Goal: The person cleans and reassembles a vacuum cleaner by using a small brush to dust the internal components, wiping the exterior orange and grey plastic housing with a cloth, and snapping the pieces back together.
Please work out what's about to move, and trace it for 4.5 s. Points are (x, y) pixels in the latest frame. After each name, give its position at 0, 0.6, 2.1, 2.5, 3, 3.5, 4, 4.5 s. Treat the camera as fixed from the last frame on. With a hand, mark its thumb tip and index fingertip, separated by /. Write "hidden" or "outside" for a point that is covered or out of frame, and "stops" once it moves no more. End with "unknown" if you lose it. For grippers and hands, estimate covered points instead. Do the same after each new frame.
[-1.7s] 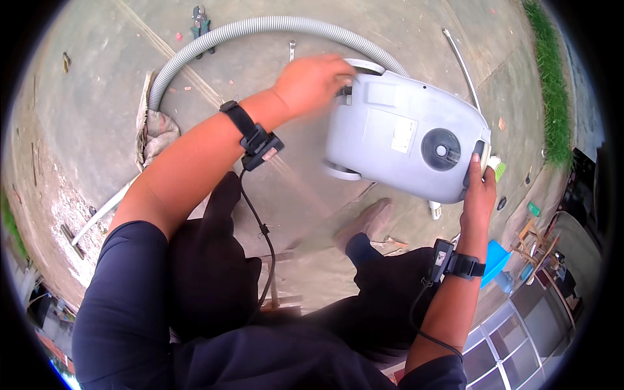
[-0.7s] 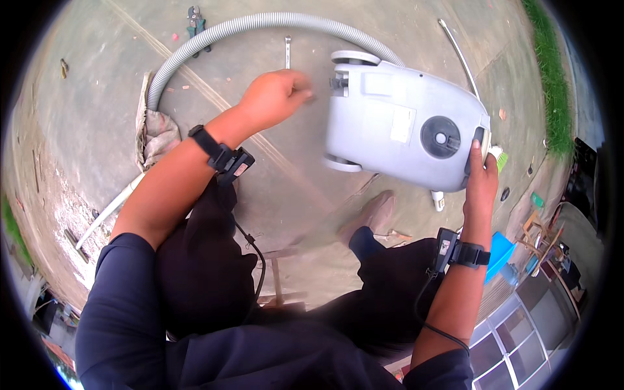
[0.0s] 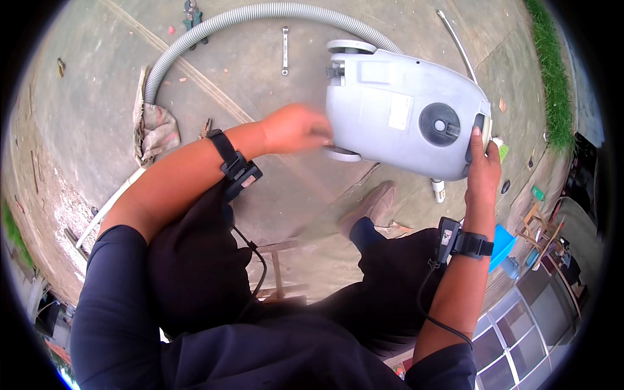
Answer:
small wooden-handled brush: (324, 137) (334, 146) (321, 143) (316, 138) (336, 147) (328, 149) (306, 125) (317, 137)
left hand: (322, 141)/(327, 137) (324, 143)/(332, 140) (320, 149)/(329, 144) (315, 146)/(321, 140) (328, 152)/(338, 148) (319, 152)/(323, 148) (310, 136)/(311, 132) (310, 140)/(311, 133)

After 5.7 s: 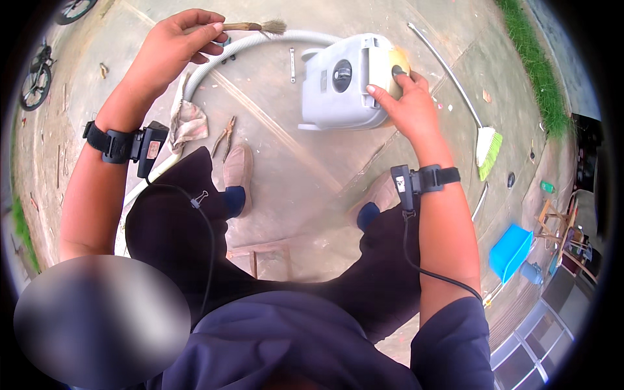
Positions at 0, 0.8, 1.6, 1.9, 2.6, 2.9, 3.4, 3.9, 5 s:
orange and grey vacuum cleaner: (353, 83) (330, 84) (327, 79) (333, 83) (360, 100) (381, 109) (397, 109) (399, 111) (359, 78)
small wooden-handled brush: (249, 26) (36, 173) (170, 192) (198, 163) stops
grey cloth with pink stripes: (187, 119) (187, 119) (187, 119) (187, 119) (189, 113) (191, 116) (193, 118) (192, 119) (147, 66)
left hand: (218, 24)/(222, 21) (51, 170)/(57, 148) (165, 201)/(165, 195) (182, 160)/(181, 152) (195, 135)/(192, 122) (193, 137)/(183, 112) (187, 137)/(180, 119) (188, 132)/(181, 121) (129, 73)/(133, 67)
right hand: (370, 90)/(399, 76) (344, 88)/(363, 68) (345, 97)/(361, 74) (365, 79)/(385, 60) (407, 104)/(414, 85) (439, 118)/(438, 109) (457, 130)/(454, 121) (458, 131)/(455, 123) (418, 84)/(417, 72)

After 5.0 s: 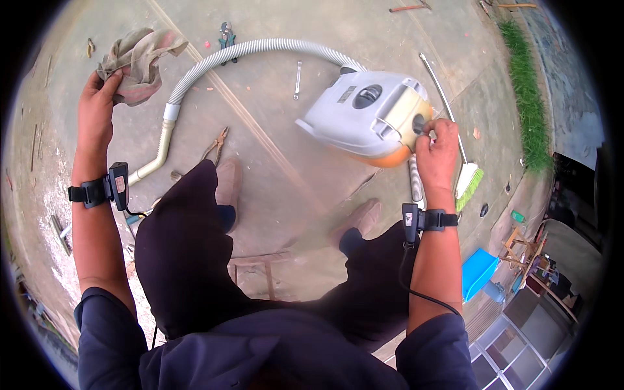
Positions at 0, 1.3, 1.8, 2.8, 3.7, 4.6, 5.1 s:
orange and grey vacuum cleaner: (368, 117) (359, 116) (360, 135) (371, 159) (368, 163) (364, 168) (372, 156)
grey cloth with pink stripes: (139, 63) hidden (251, 40) (268, 81) (270, 82) (268, 86) (278, 83)
right hand: (425, 135)/(427, 123) (362, 148)/(380, 111) (348, 159)/(372, 138) (392, 176)/(407, 158) (398, 173)/(406, 163) (400, 174)/(406, 168) (421, 155)/(426, 151)

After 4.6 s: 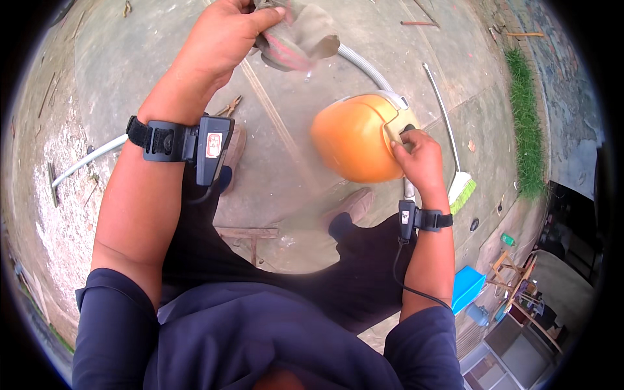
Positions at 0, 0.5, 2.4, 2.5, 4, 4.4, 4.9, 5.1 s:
orange and grey vacuum cleaner: (363, 136) (370, 135) (356, 151) (355, 152) (345, 155) (340, 149) (349, 152) (351, 154)
grey cloth with pink stripes: (295, 36) (305, 36) (336, 106) (338, 109) (350, 94) (393, 142) (297, 134) (320, 98)
left hand: (280, 12)/(292, 7) outside (334, 123)/(335, 112) (335, 128)/(337, 115) (356, 101)/(356, 98) (386, 163)/(396, 154) (304, 141)/(301, 132) (327, 105)/(328, 105)
right hand: (395, 145)/(402, 141) (416, 137)/(421, 136) (410, 171)/(392, 168) stops

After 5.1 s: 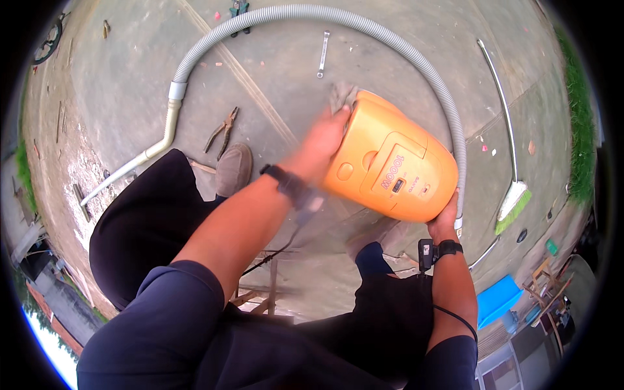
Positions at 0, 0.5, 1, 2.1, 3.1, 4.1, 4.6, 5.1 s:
orange and grey vacuum cleaner: (390, 159) (388, 162) (387, 133) (374, 127) (374, 127) (386, 135) (432, 165) (446, 220)
grey cloth with pink stripes: (340, 98) (328, 129) (324, 88) (297, 112) (302, 104) (335, 84) (429, 173) (478, 194)
left hand: (349, 111)/(353, 107) (337, 126)/(341, 139) (325, 94)/(324, 100) (300, 117)/(300, 118) (310, 118)/(309, 105) (335, 101)/(325, 98) (400, 222)/(404, 196) (450, 215)/(454, 188)
right hand: (456, 188)/(437, 181) (456, 190)/(438, 183) (450, 169)/(434, 164) (425, 115)/(438, 109) (430, 122)/(437, 115) (447, 137)/(449, 130) (481, 178)/(465, 171) (506, 203)/(497, 183)

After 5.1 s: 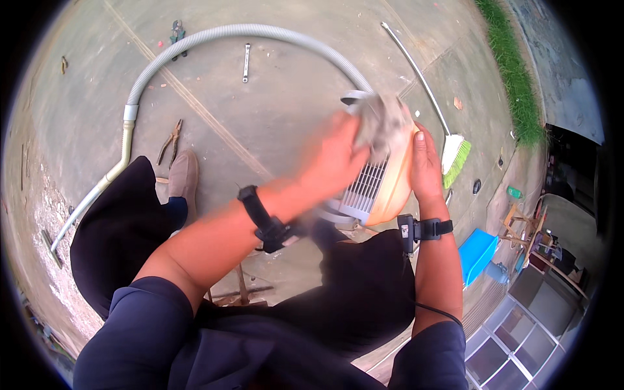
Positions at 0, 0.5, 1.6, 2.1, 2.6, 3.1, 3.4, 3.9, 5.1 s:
orange and grey vacuum cleaner: (373, 166) (373, 161) (373, 160) (382, 158) (385, 157) (386, 156) (388, 158) (387, 157) (395, 164)
grey cloth with pink stripes: (382, 123) (307, 124) (376, 106) (325, 120) (311, 132) (305, 138) (342, 129) (347, 149) (335, 155)
left hand: (364, 147)/(360, 125) (315, 137)/(309, 108) (378, 116)/(371, 94) (326, 119)/(323, 110) (315, 126)/(309, 109) (310, 132)/(306, 119) (349, 136)/(342, 120) (331, 156)/(347, 139) (344, 161)/(344, 150)
right hand: (421, 131)/(412, 123) (423, 130)/(412, 122) (426, 126)/(412, 119) (437, 132)/(421, 125) (441, 135)/(424, 127) (444, 138)/(429, 131) (445, 140)/(427, 133) (445, 138)/(427, 130) (452, 152)/(435, 144)

